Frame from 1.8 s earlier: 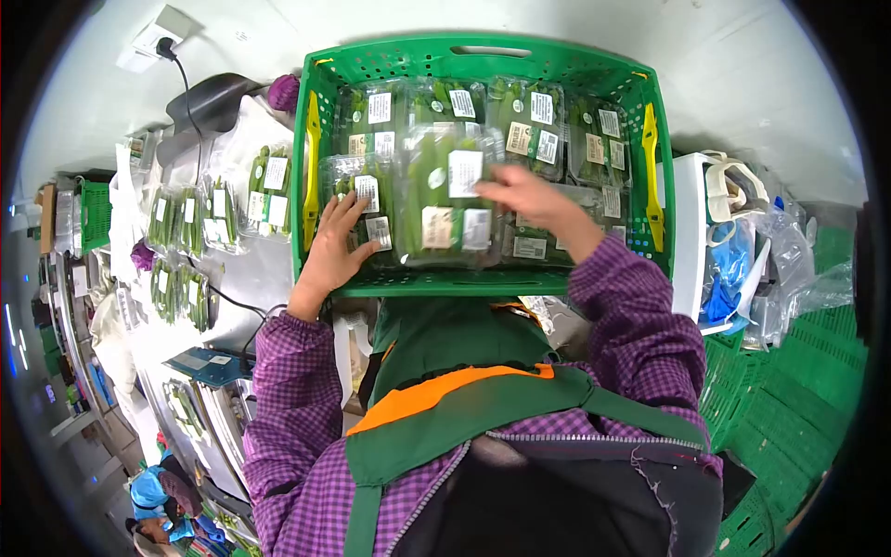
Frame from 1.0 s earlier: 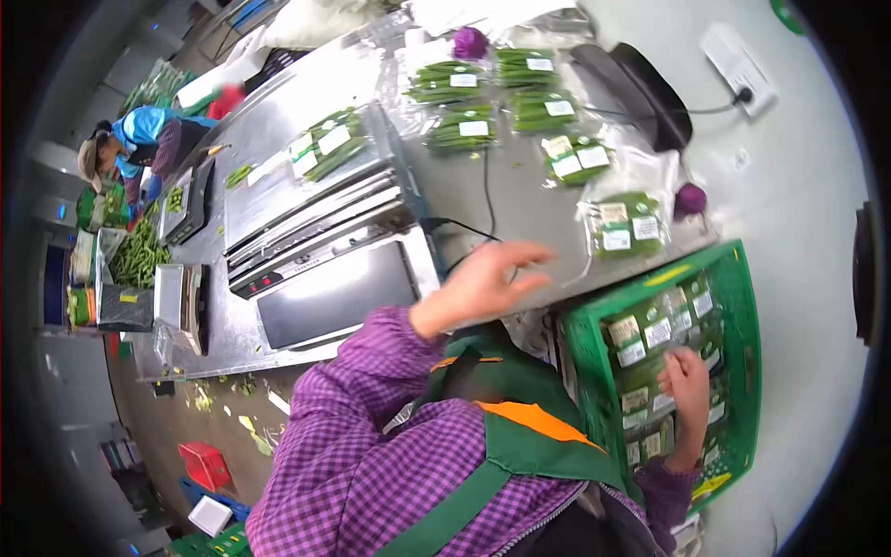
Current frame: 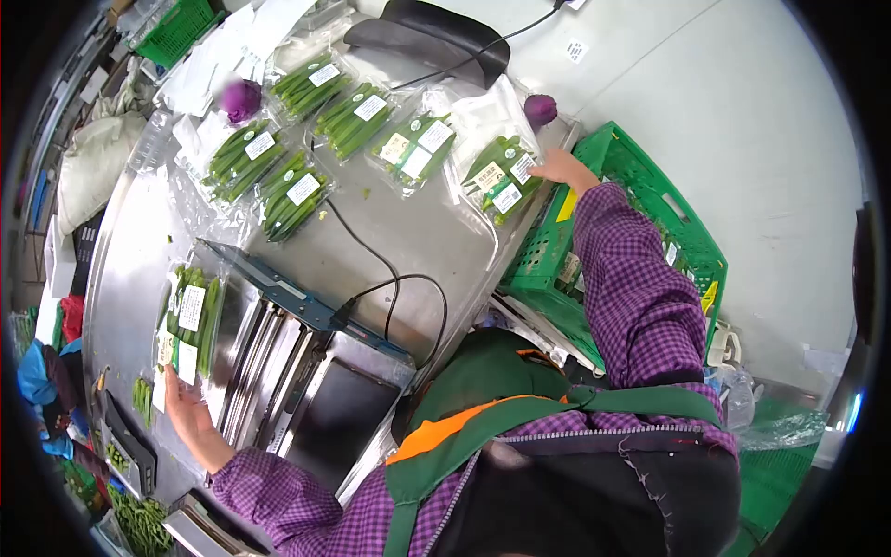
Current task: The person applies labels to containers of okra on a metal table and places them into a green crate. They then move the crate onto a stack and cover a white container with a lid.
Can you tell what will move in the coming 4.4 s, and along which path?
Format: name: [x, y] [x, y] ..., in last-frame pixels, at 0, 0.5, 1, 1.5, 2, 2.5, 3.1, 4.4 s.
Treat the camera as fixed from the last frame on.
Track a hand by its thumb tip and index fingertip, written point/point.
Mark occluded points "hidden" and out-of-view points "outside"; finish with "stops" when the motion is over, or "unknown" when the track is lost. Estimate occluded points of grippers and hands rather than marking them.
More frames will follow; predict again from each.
clear okra container: [189, 320] [382, 236] [590, 210] [667, 266] [682, 332] [668, 330] stops
clear okra container: [503, 180] [557, 156] [695, 316] [664, 311] [664, 311] [664, 311] [666, 303] [671, 279]
left hand: [169, 371]/[171, 361] [356, 294]/[334, 265] [583, 248]/[585, 239] [674, 302]/[666, 278] [675, 354]/[668, 332] [660, 353]/[660, 330] [671, 351]/[672, 338] [679, 322]/[678, 310]
right hand: [533, 170]/[548, 153] [614, 146]/[607, 137] [710, 293]/[700, 287] [699, 308]/[695, 301] [696, 342]/[701, 330] [680, 344]/[681, 341] [686, 256]/[685, 258] [681, 252]/[674, 252]

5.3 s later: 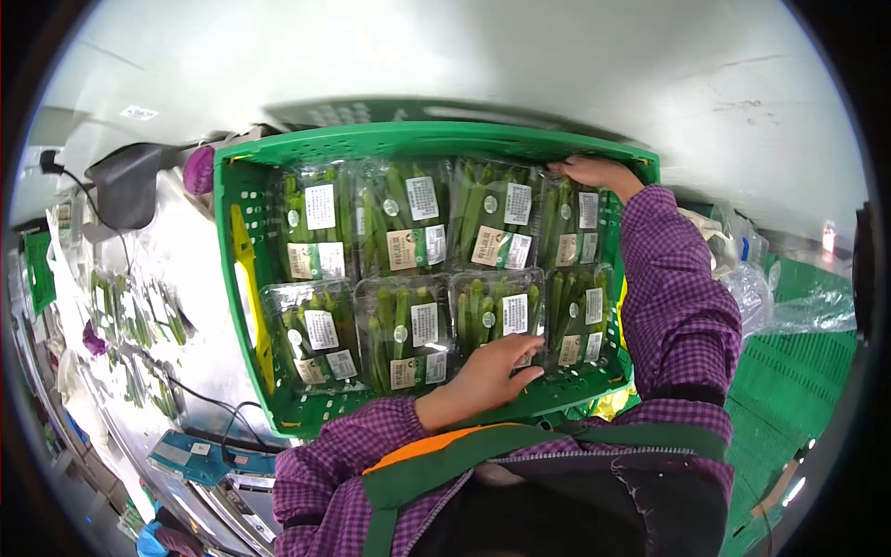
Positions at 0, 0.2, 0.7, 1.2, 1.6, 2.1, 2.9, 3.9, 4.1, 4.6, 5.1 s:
left hand: [538, 373]/[541, 341] [536, 372]/[538, 340] [538, 365]/[542, 332] [534, 354]/[540, 326] [531, 352]/[535, 326] [542, 256]/[550, 224] [527, 183]/[533, 173] [506, 181]/[509, 157] [499, 186]/[504, 171] [388, 373]/[379, 342] [266, 453]/[267, 444]
right hand: [551, 164]/[558, 159] [552, 164]/[558, 161] [589, 177]/[579, 174] [585, 191]/[588, 177] [592, 204]/[596, 190] [611, 209]/[611, 189] [599, 178]/[593, 177] [555, 166]/[552, 160] [551, 162]/[556, 146] [514, 195]/[517, 178] [206, 433]/[199, 418]

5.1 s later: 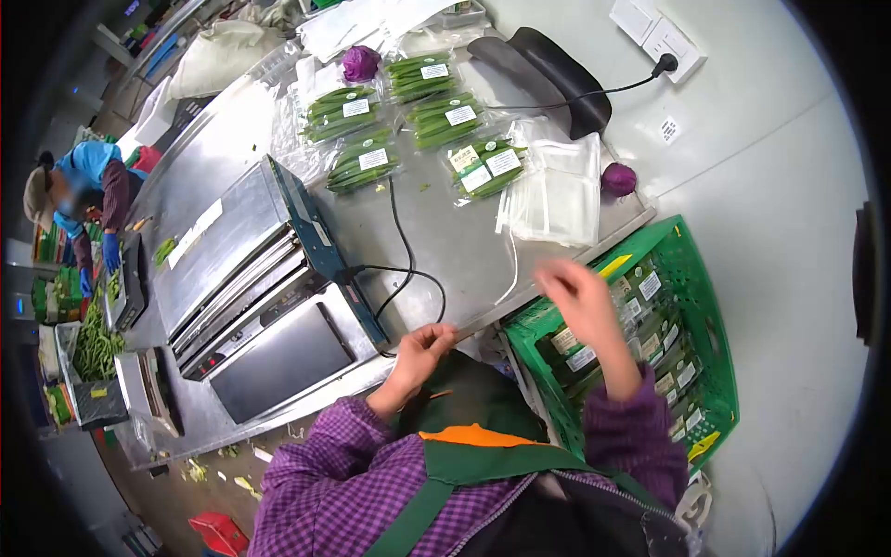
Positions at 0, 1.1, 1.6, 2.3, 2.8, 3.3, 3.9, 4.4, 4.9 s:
clear okra container: [484, 166] [530, 179] [675, 307] [654, 296] stops
strip of labels: hidden hidden hidden hidden hidden [484, 323] [479, 346] [478, 368] [482, 386]
left hand: [453, 334]/[457, 330] [441, 380]/[438, 371] [431, 370]/[433, 357] [447, 399]/[442, 390] [442, 361]/[441, 355] [469, 333]/[468, 323] [467, 354]/[469, 348] [480, 380]/[482, 375] [489, 352]/[493, 352]
right hand: [547, 279]/[545, 264] [566, 180]/[575, 176] [683, 360]/[682, 350] [675, 380]/[681, 367] [490, 406]/[477, 405] [475, 328]/[478, 320] [476, 347]/[477, 337] [486, 375]/[487, 363] [481, 426]/[481, 417]

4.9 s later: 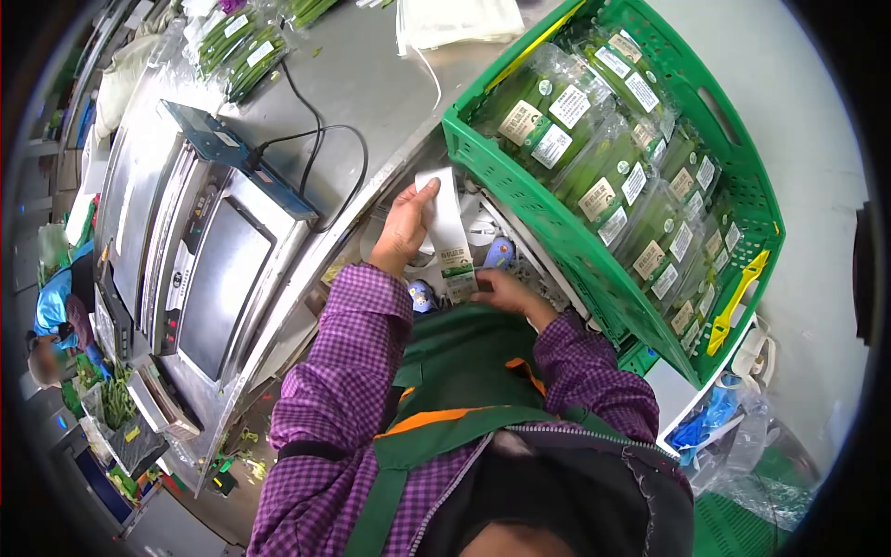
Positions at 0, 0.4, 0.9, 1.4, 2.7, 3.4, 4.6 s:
green plastic crate: [620, 181] [620, 181] [620, 181] [620, 181] [620, 181] [644, 189] [437, 460]
clear okra container: [256, 61] [256, 61] [256, 61] [256, 61] [537, 33] outside outside
strip of labels: [448, 237] [462, 235] [432, 214] [400, 179] hidden hidden hidden
left hand: [434, 183]/[441, 184] [442, 208]/[455, 214] [417, 181]/[435, 190] [384, 184]/[403, 161] [411, 205]/[423, 199] [460, 81]/[443, 67] [321, 480]/[294, 432]
right hand: [472, 294]/[469, 283] [479, 236]/[475, 214] [447, 212]/[442, 207] [219, 57]/[222, 50] [640, 56]/[625, 61] [763, 293]/[784, 288] outside

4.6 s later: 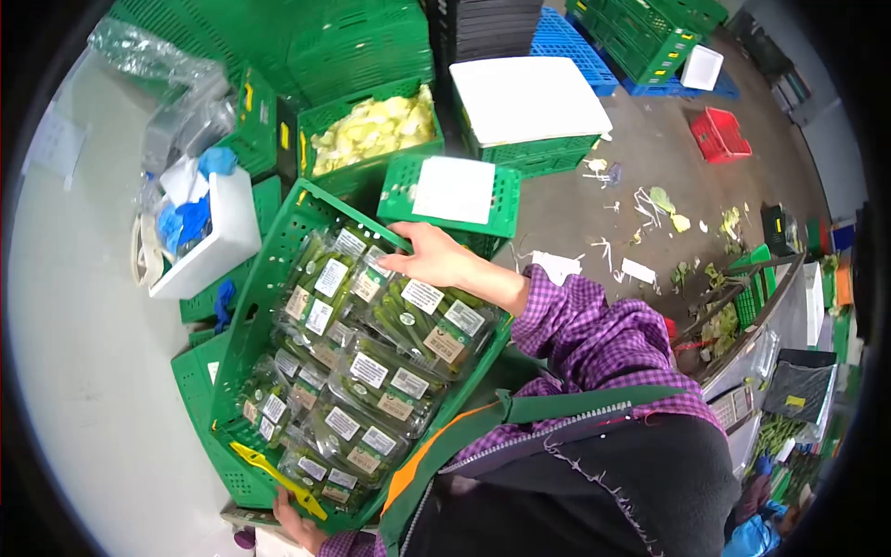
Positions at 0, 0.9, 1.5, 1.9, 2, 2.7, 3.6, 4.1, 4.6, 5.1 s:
green plastic crate: [359, 362] [551, 167] [519, 168] [514, 196] [519, 186] [549, 139] [507, 119] [510, 118] [510, 113] [510, 109]
white foam lid: [529, 97] [529, 97] [529, 97] [518, 100] [539, 94] [611, 101] [559, 43] [620, 115] [599, 56] [580, 50]
left hand: [276, 487]/[283, 492] [459, 347]/[455, 350] [516, 316]/[519, 332] [535, 357]/[523, 367] [536, 339]/[525, 354] [468, 143]/[474, 176] [441, 99]/[438, 110] [461, 134]/[447, 145] [455, 136]/[444, 145] [458, 129]/[448, 139]
right hand: [377, 266]/[382, 243] [572, 93]/[566, 92] [560, 86]/[550, 89] [546, 140]/[541, 131] [563, 126]/[561, 117] [617, 127]/[619, 127] [589, 89]/[593, 90] [607, 80]/[606, 82] [627, 81]/[627, 65] [629, 85]/[625, 68]

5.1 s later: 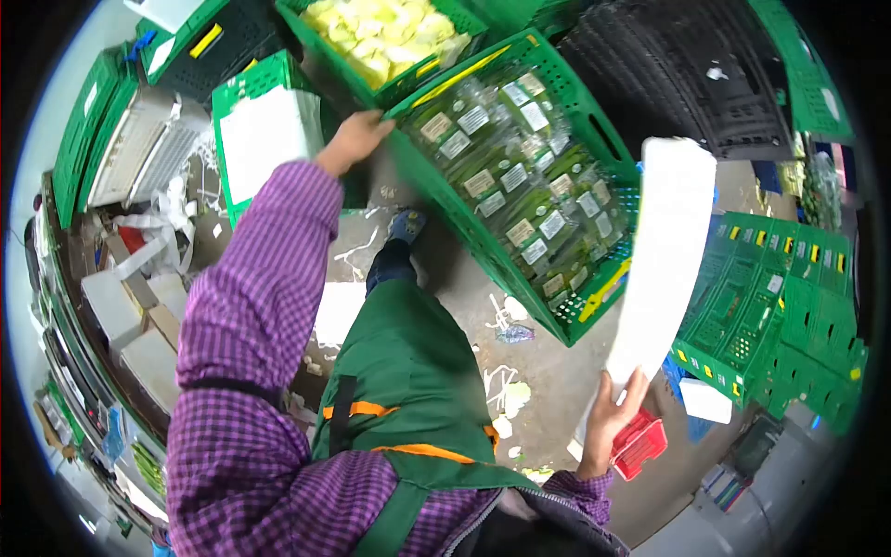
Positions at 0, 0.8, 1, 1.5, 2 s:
green plastic crate: [515, 184] [620, 328] stops
white foam lid: [654, 272] [571, 224] [590, 254] [639, 246] [619, 215]
left hand: [394, 124]/[383, 119] [442, 218]/[436, 214] [467, 240]/[466, 233] [512, 241]/[513, 234] [501, 249]/[492, 226]
right hand: [606, 379]/[635, 369] [508, 366]/[515, 348] [572, 352]/[554, 337] [510, 368]/[510, 353] [495, 472]/[498, 455]

